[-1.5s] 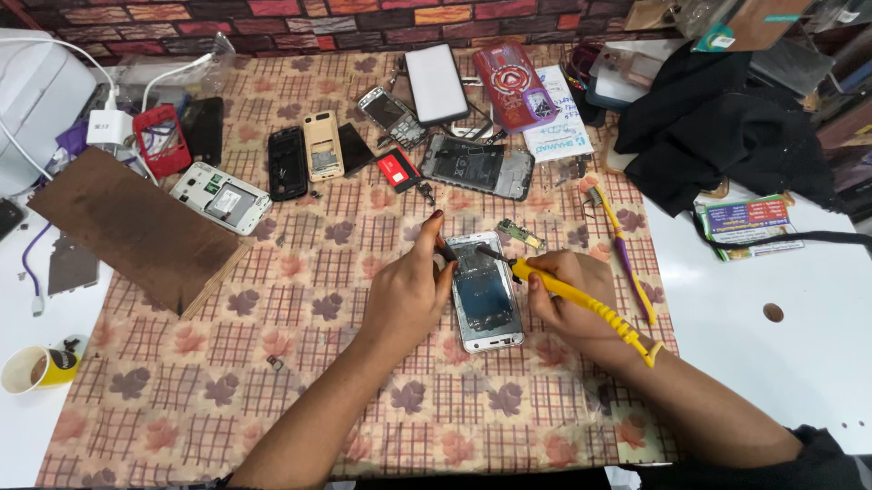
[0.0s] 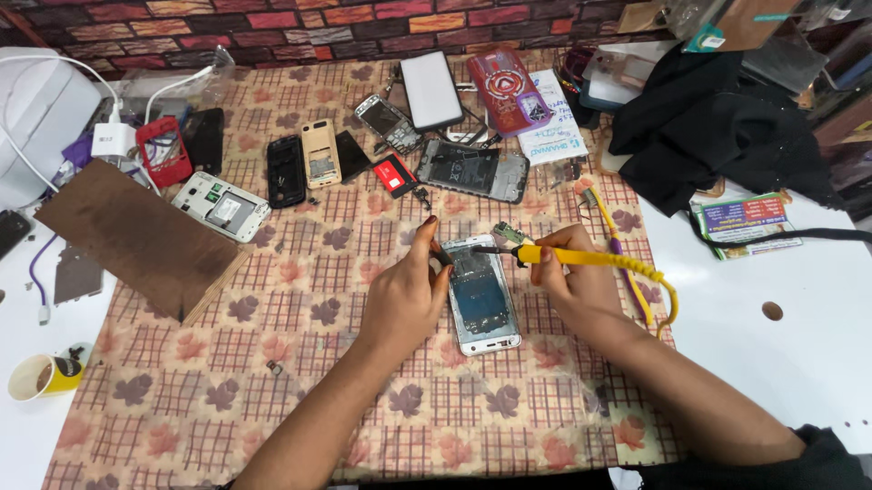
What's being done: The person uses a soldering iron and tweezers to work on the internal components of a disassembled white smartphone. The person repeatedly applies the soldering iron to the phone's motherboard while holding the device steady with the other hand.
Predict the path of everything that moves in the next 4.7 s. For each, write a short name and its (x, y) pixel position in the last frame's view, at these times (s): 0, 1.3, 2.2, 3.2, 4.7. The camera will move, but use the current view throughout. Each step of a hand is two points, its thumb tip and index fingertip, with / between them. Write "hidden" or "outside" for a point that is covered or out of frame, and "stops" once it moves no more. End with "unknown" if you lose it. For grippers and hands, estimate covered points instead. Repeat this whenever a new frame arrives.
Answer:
yellow soldering iron: (567, 256) (554, 274) (524, 325) (562, 265) (548, 292)
right hand: (543, 250)/(547, 250) (528, 267)/(534, 258) (504, 316)/(508, 293) (538, 262)/(529, 250) (519, 284)/(516, 268)

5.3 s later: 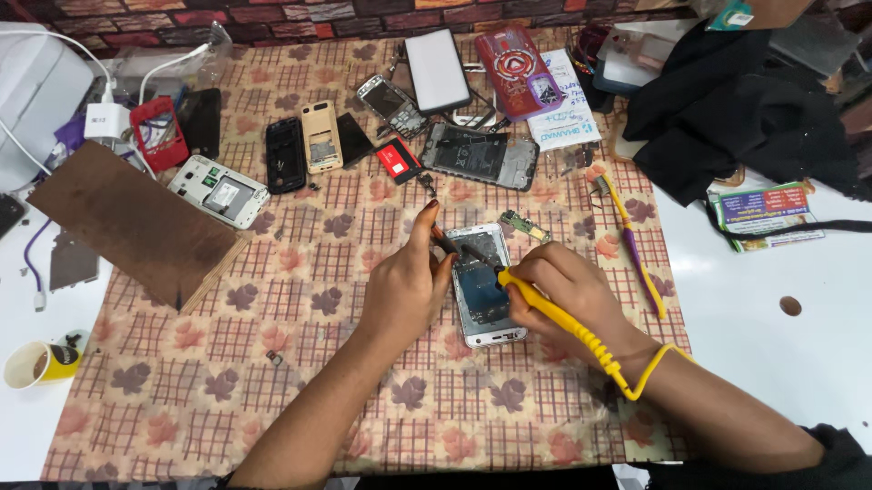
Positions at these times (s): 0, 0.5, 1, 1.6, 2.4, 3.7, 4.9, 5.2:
yellow soldering iron: (544, 305) (556, 283) (550, 293) (526, 341) (533, 322) (563, 250) (562, 256) (565, 246)
left hand: (451, 259)/(430, 205) (451, 259)/(430, 207) (451, 259)/(430, 207) (452, 258)/(429, 206) (452, 260)/(431, 206) (451, 260)/(430, 206) (445, 254)/(410, 197) (444, 252)/(410, 194)
right hand: (514, 291)/(519, 278) (524, 270)/(526, 257) (520, 281)/(520, 265) (504, 320)/(498, 300) (512, 312)/(502, 284) (528, 258)/(528, 234) (524, 265)/(531, 247) (526, 257)/(533, 246)

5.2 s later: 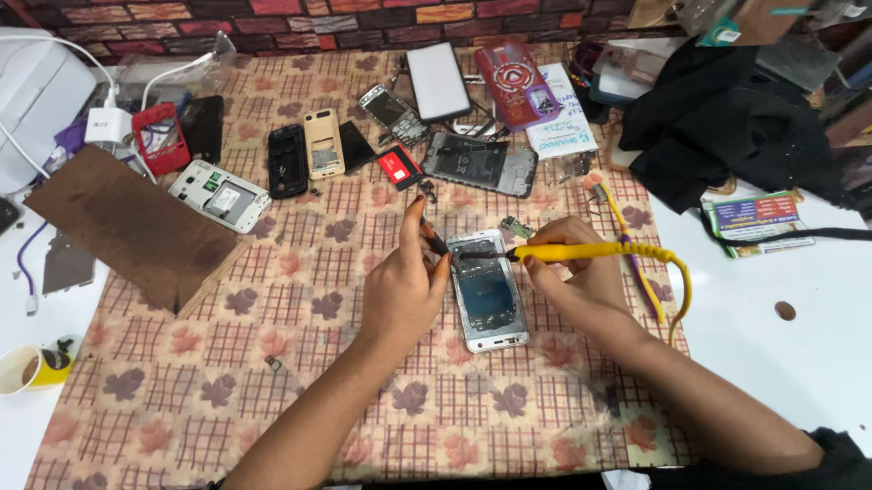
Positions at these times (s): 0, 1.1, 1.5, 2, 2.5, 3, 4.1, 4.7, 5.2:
yellow soldering iron: (564, 252) (569, 256) (565, 259) (565, 265) (576, 249) (566, 267) (561, 267) (563, 272) (559, 280)
right hand: (526, 263)/(533, 251) (533, 263)/(542, 253) (529, 267)/(536, 257) (529, 271)/(534, 263) (540, 255)/(548, 241) (531, 275)/(532, 260) (529, 270)/(528, 251) (531, 269)/(526, 262) (538, 283)/(526, 271)

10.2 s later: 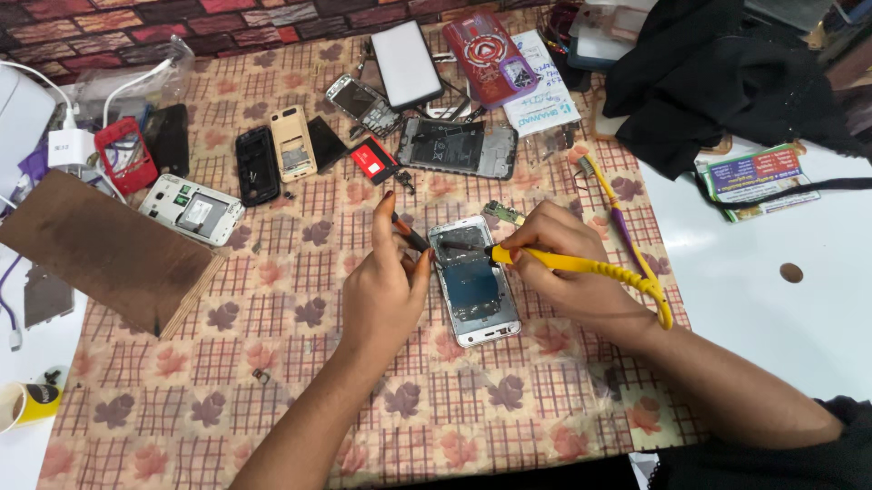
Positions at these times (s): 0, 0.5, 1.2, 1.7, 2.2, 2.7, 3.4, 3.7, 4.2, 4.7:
yellow soldering iron: (548, 260) (543, 275) (542, 279) (543, 273) (540, 279) (530, 301) (543, 278) (541, 286) (541, 290) (549, 257)
small black and orange screwdriver: (413, 238) (412, 238) (413, 238) (410, 237) (413, 239) (412, 237) (410, 237) (408, 235) (392, 228) (391, 229)
left hand: (426, 256)/(386, 197) (425, 256)/(384, 198) (425, 256)/(384, 197) (424, 256)/(382, 198) (424, 255)/(383, 198) (427, 255)/(383, 195) (422, 256)/(382, 196) (422, 254)/(380, 194) (402, 244)/(351, 192) (398, 246)/(347, 195)
right hand: (516, 256)/(515, 253) (510, 268)/(505, 259) (510, 271)/(503, 261) (512, 266)/(505, 257) (512, 273)/(503, 264) (504, 290)/(496, 280) (513, 272)/(508, 264) (514, 279)/(509, 272) (509, 275)/(508, 272) (523, 249)/(520, 252)

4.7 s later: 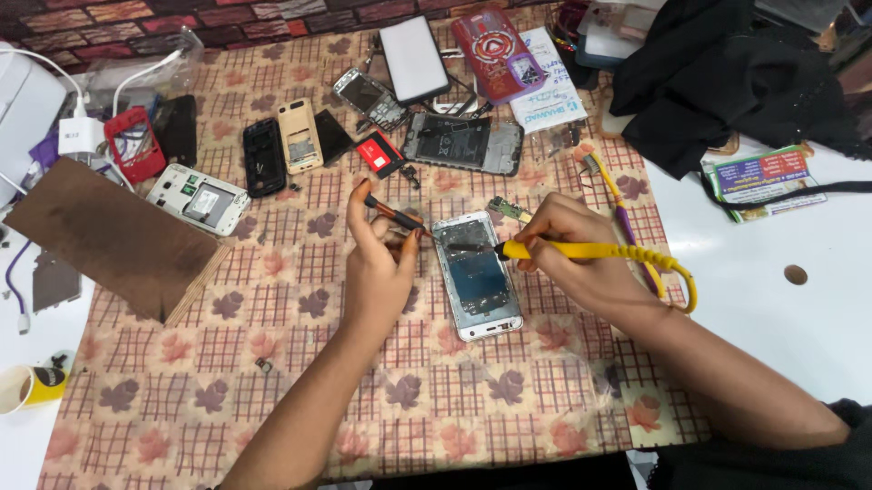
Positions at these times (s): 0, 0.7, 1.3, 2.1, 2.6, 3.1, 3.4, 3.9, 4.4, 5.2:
yellow soldering iron: (559, 250) (557, 254) (546, 268) (561, 254) (539, 300) (569, 247) (563, 251) (559, 254) (559, 253) (534, 340)
right hand: (533, 241)/(530, 244) (533, 245)/(529, 250) (520, 258)/(521, 259) (537, 247)/(533, 253) (523, 292)/(520, 287) (552, 234)/(547, 243) (544, 243)/(543, 250) (539, 245)/(536, 252) (539, 245)/(535, 251) (521, 329)/(535, 325)

